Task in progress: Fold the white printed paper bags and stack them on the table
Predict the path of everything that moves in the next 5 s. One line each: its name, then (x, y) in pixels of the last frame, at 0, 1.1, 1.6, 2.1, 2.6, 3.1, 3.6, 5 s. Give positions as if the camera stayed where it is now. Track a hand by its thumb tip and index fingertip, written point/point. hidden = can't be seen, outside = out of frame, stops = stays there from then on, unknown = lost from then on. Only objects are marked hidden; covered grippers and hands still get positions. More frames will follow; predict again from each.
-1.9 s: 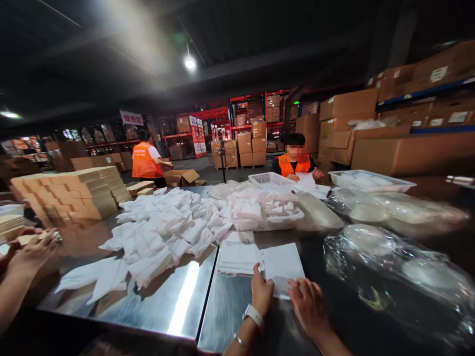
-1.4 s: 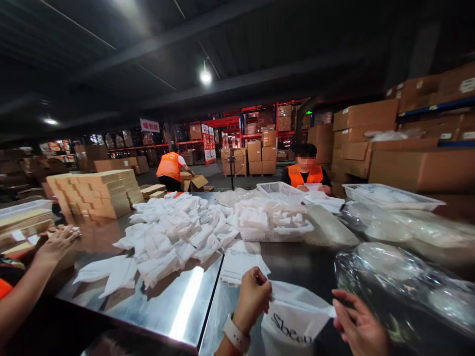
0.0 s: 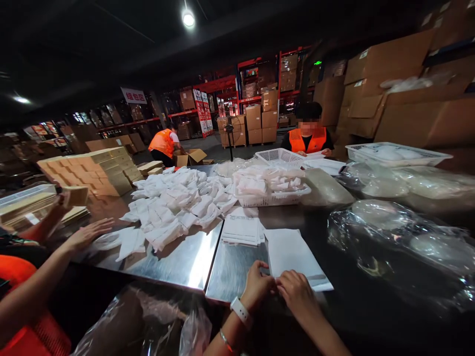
white printed paper bag: (295, 259) (301, 270) (296, 278) (295, 279) (296, 282) (290, 284) (294, 282) (296, 264)
thin white backing strip: hidden hidden hidden hidden (353, 295) (393, 336) hidden hidden
left hand: (277, 279)/(266, 266) (291, 292)/(276, 280) (276, 287)/(268, 281) (271, 276)/(285, 266) (274, 281)/(292, 276) (260, 278)/(290, 274) (265, 279)/(291, 273) (280, 276)/(281, 286)
right hand: (282, 279)/(277, 285) (295, 303)/(290, 309) unknown

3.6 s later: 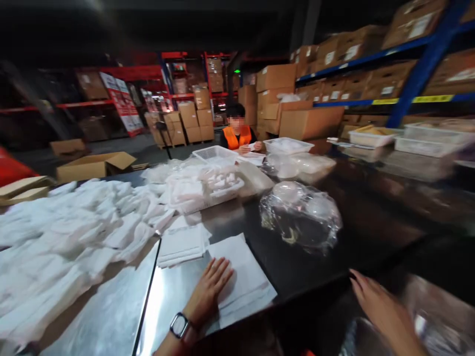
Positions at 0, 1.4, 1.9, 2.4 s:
white printed paper bag: (239, 278) (239, 258) stops
left hand: (212, 289)/(234, 270) (226, 279)/(228, 289) (220, 263)/(225, 276) (211, 261)/(217, 253)
right hand: (330, 272)/(325, 258) (258, 267)/(256, 277) (252, 250)/(256, 261) (247, 246)/(257, 255)

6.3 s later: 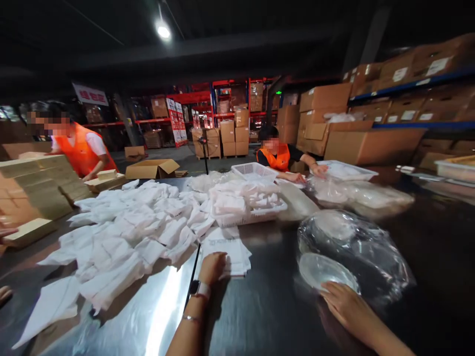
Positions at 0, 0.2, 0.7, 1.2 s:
white printed paper bag: (226, 253) (226, 254) (253, 265) (252, 267)
round translucent pad: (327, 273) (328, 269) (326, 266) (325, 263)
left hand: (223, 262)/(228, 259) (222, 260)/(227, 258) (250, 276)/(257, 280) (250, 280)/(256, 278)
right hand: (330, 302)/(318, 296) (338, 290)/(320, 279) unknown

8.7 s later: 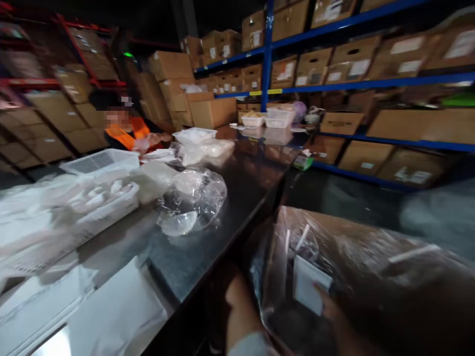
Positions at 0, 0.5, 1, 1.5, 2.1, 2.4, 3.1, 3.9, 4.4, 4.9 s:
white printed paper bag: hidden (127, 323) (124, 299) (109, 333) (107, 346) (137, 323) (154, 307) (140, 336) (107, 323) (141, 296)
white printed paper bag: hidden hidden (157, 226) (50, 293) (81, 276) stops

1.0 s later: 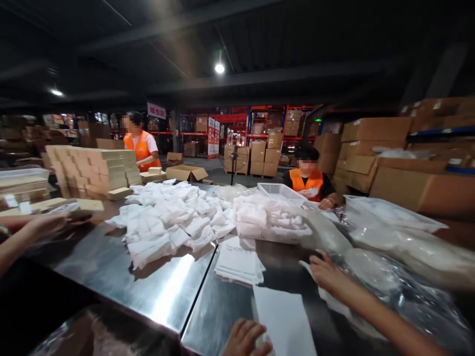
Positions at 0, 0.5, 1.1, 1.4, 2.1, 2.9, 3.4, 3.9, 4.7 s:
white printed paper bag: (284, 322) (285, 345) (287, 355) outside outside outside (312, 347) (300, 343) (306, 344)
white printed paper bag: (327, 290) (256, 263) (279, 275) stops
left hand: (264, 350)/(267, 344) outside/(270, 337) outside/(263, 317) (296, 330)/(300, 320) (304, 335)/(305, 310) outside (286, 297)/(278, 317) (273, 326)/(274, 349) (296, 336)/(304, 327)
right hand: (316, 275)/(316, 286) (259, 274)/(255, 268) outside outside outside outside (343, 320)/(326, 329) outside (322, 337)/outside

